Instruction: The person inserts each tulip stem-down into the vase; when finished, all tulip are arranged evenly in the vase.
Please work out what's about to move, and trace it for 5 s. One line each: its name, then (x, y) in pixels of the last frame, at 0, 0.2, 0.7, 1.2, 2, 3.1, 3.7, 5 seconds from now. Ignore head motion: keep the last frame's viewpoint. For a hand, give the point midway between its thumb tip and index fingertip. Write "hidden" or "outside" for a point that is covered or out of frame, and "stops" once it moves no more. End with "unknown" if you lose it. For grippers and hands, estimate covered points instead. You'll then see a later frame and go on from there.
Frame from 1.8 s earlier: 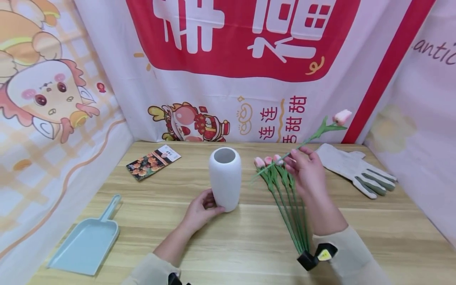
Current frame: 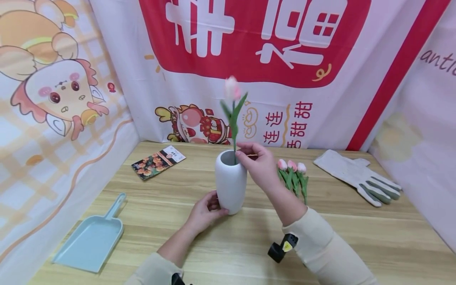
pink tulip: (234, 146) (222, 156) stops
pale pink tulip: (307, 206) (307, 206) (307, 206) (307, 206) (307, 206) (314, 205) (310, 190) (294, 134)
right hand: (234, 149) (233, 149) (252, 149) (295, 169) (303, 200) (308, 197) (307, 182) (290, 130)

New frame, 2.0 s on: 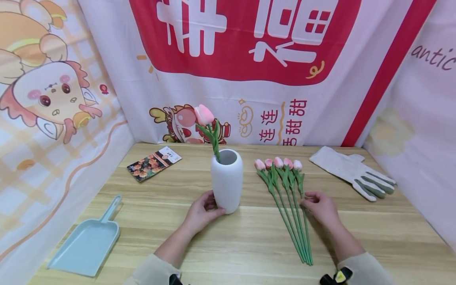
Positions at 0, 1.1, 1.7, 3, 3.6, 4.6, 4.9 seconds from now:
pale pink tulip: (304, 203) (310, 202) (305, 188) (288, 132) (273, 122) (230, 145) (226, 154)
right hand: (299, 197) (304, 194) (303, 179) (284, 128) (260, 128) (228, 147) (227, 147)

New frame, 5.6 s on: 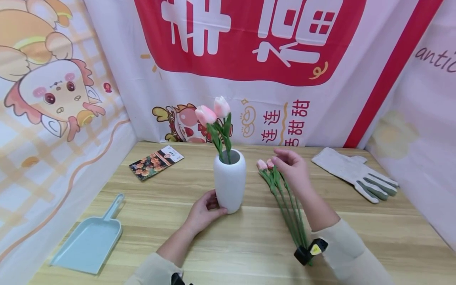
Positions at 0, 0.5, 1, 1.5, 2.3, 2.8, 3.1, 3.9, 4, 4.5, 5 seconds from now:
deep pink tulip: (298, 203) (298, 203) (298, 203) (298, 204) (302, 192) (299, 183) (298, 168) (292, 139) (292, 135) (280, 125) (250, 136)
right hand: (270, 154) (295, 177) (294, 194) (292, 198) (298, 185) (300, 175) (299, 164) (292, 133) (289, 131) (272, 128) (246, 135)

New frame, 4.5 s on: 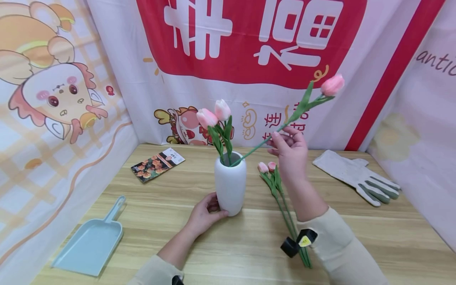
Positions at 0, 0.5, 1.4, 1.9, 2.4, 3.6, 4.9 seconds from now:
deep pink tulip: (281, 127) (251, 138) (235, 153) stops
pale pink tulip: (294, 206) (294, 206) (294, 206) (294, 206) (294, 206) (295, 206) (299, 196)
right hand: (273, 130) (247, 138) (235, 146) (244, 146) (274, 158) (289, 199) (295, 187)

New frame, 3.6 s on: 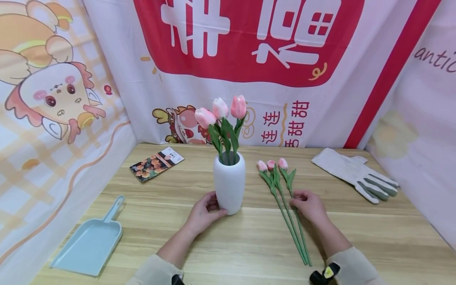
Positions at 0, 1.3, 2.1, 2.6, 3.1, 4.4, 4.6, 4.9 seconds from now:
pale pink tulip: (294, 204) (298, 194) (297, 168) (294, 146) (294, 139) (241, 148) (238, 155) (236, 156)
right hand: (288, 197) (294, 186) (298, 163) (296, 142) (290, 137) (237, 151) stops

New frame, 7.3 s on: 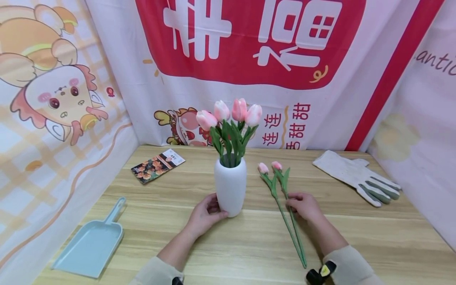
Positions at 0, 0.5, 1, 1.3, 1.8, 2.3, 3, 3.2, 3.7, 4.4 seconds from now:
pink and white tulip: (289, 204) (297, 194) (302, 184) (310, 178) (312, 166) (313, 154) (269, 144) (245, 151) (226, 154) (224, 160)
right hand: (283, 198) (294, 187) (302, 181) (306, 176) (313, 163) (307, 151) (259, 149) (243, 150) (223, 153) (223, 153)

